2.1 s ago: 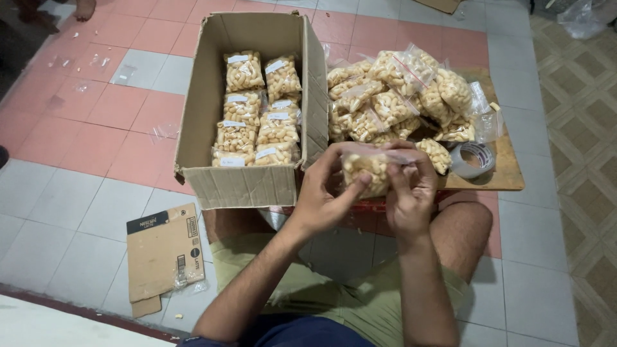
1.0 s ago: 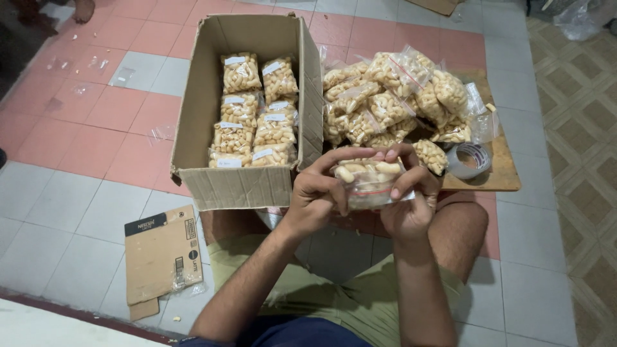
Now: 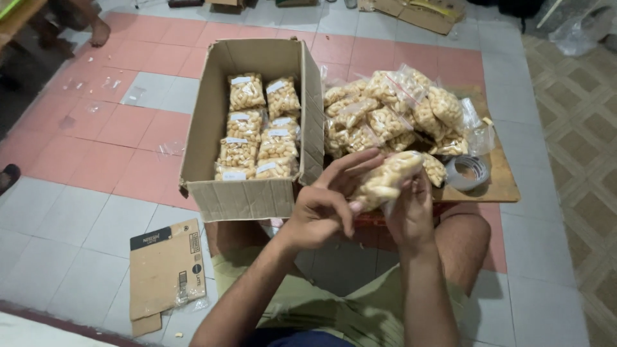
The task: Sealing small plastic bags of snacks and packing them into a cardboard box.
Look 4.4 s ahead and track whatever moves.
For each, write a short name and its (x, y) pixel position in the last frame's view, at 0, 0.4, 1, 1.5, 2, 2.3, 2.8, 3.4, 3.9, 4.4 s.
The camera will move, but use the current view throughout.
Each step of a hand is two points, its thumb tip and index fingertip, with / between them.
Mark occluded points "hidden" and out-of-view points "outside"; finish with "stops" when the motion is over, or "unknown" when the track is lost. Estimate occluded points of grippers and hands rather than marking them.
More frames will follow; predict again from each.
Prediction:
small clear bag of snacks: (388, 179) (392, 175) (397, 173) (394, 170) (418, 162) (392, 191) (357, 191) (344, 180) (261, 106) (280, 121)
left hand: (368, 210)/(357, 236) (379, 197)/(375, 152) (370, 194)/(377, 151) (384, 197)/(374, 157) (384, 209)/(384, 167) (366, 215)/(367, 163) (344, 213)/(340, 172) (281, 209)/(272, 174) (273, 200)/(254, 185) (272, 198)/(252, 183)
right hand: (411, 177)/(402, 154) (398, 182)/(406, 156) (394, 180)/(434, 181) (369, 214)/(413, 174) (403, 191)/(450, 162) (402, 214)/(429, 167) (336, 210)/(362, 184) (306, 210)/(358, 148) (249, 134)/(240, 86) (270, 143)/(268, 108)

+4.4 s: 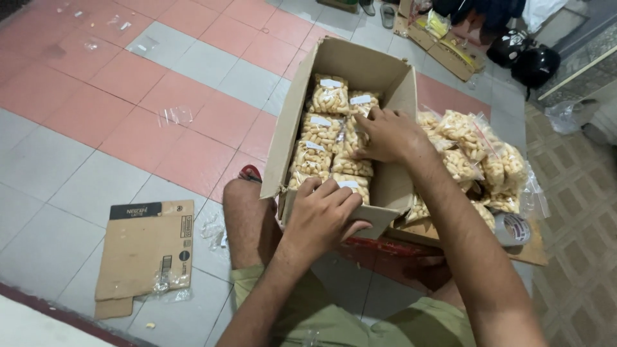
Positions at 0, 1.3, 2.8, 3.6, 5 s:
cardboard box: (343, 137) (346, 141) (356, 140) stops
small clear bag of snacks: (428, 175) (428, 175) (430, 178) (428, 177) (445, 180)
right hand: (351, 159)/(354, 120) (394, 248)/(396, 201) (434, 196)/(439, 189) (430, 198)/(437, 186) (453, 199)/(457, 188)

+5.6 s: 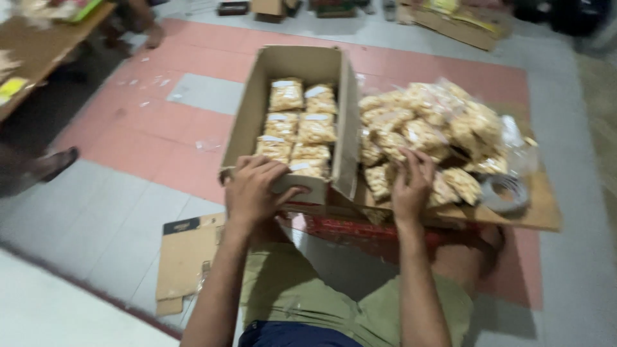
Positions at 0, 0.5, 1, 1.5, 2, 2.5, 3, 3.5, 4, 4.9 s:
cardboard box: (294, 127) (289, 124) (287, 124) (287, 124) (288, 124) (288, 124) (288, 124) (288, 124) (290, 124) (279, 124)
small clear bag of snacks: (392, 144) (401, 137) (397, 135) (397, 135) (401, 135) (439, 138) (431, 149) (433, 149) (433, 149) (367, 178)
left hand: (301, 190)/(289, 178) (304, 189)/(293, 168) (305, 189)/(290, 174) (305, 188)/(291, 171) (306, 188)/(292, 172) (305, 188)/(290, 173) (305, 189)/(291, 171) (306, 189)/(290, 172) (306, 189)/(291, 171) (339, 211)/(336, 156)
right hand: (402, 162)/(401, 150) (404, 154)/(410, 147) (402, 156)/(414, 153) (399, 156)/(413, 157) (405, 164)/(418, 162) (420, 167)/(455, 147) (414, 167)/(438, 138) (417, 166)/(441, 140) (416, 167)/(441, 144) (357, 196)/(383, 163)

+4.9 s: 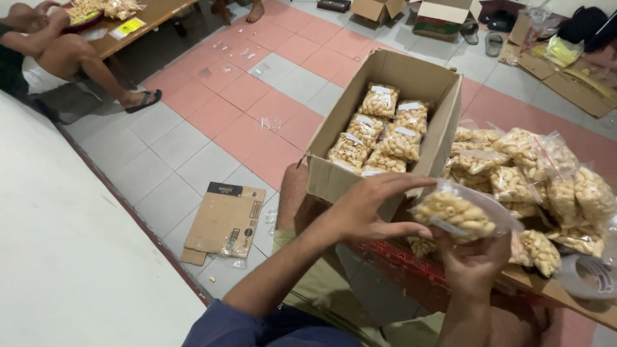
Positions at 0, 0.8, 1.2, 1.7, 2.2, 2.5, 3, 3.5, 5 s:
small clear bag of snacks: (459, 214) (457, 230) (453, 235) (448, 223) (455, 222) (458, 214) (464, 227) (467, 230) (457, 257)
left hand: (421, 235)/(435, 181) (441, 222)/(453, 204) (429, 217)/(440, 228) (429, 209)/(427, 224) (415, 221)/(405, 230) (442, 251)/(433, 195) (441, 243)/(448, 208) (439, 240)/(449, 209) (392, 208)/(387, 175)
right hand: (436, 227)/(479, 204) (475, 234)/(488, 218) (477, 246)/(473, 253) (506, 248)/(485, 242) (477, 246)/(479, 242) (462, 230)/(474, 243) (470, 245)/(490, 258) (472, 253)/(507, 258) (436, 241)/(475, 221)

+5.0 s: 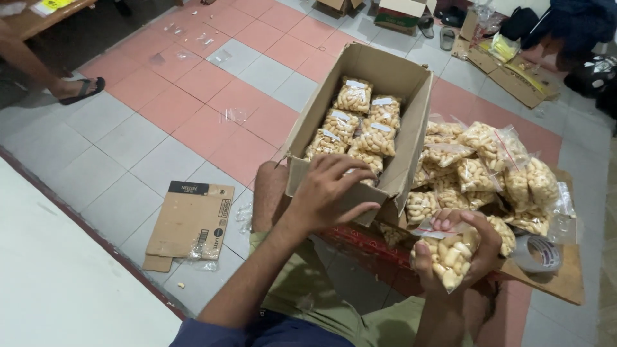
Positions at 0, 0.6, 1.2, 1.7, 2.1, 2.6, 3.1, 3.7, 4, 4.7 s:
small clear bag of snacks: (447, 254) (447, 252) (447, 237) (379, 133) (364, 160) (366, 160) (364, 161) (364, 170) (368, 164) (368, 164)
left hand: (377, 207)/(372, 174) (360, 204)/(351, 186) (366, 203)/(352, 187) (363, 204)/(357, 186) (363, 203)/(358, 183) (364, 204)/(359, 183) (361, 205)/(361, 182) (335, 200)/(310, 128) (331, 199)/(317, 135) (382, 222)/(379, 177)
right hand: (426, 240)/(463, 219) (424, 240)/(462, 216) (416, 227)/(470, 202) (368, 159)/(383, 109) (362, 192)/(360, 164) (348, 165)/(359, 164) (371, 190)/(357, 160) (318, 172)/(316, 154) (325, 156)/(327, 134) (470, 205)/(482, 186)

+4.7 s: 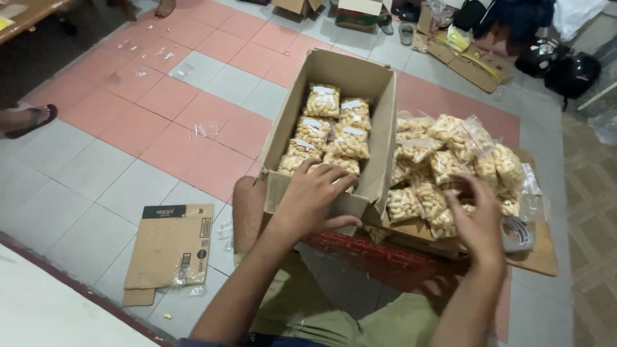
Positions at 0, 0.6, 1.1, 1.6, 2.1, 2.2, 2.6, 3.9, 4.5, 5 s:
small clear bag of snacks: (404, 203) (404, 203) (405, 198) (420, 187) (436, 188) (446, 190) (448, 190) (417, 206) (393, 226) (409, 231)
left hand: (363, 224)/(354, 179) (354, 213)/(344, 189) (358, 215)/(344, 191) (357, 215)/(344, 191) (357, 219)/(345, 193) (363, 219)/(344, 192) (366, 219)/(348, 189) (393, 236)/(391, 191) (382, 221)/(393, 194) (367, 221)/(394, 211)
right hand: (445, 196)/(454, 176) (392, 217)/(408, 192) (396, 213)/(409, 191) (411, 204)/(431, 183) (434, 204)/(456, 184) (450, 203)/(459, 185) (450, 198)/(461, 177) (415, 245)/(450, 194) (419, 219)/(429, 214) (435, 219)/(434, 219)

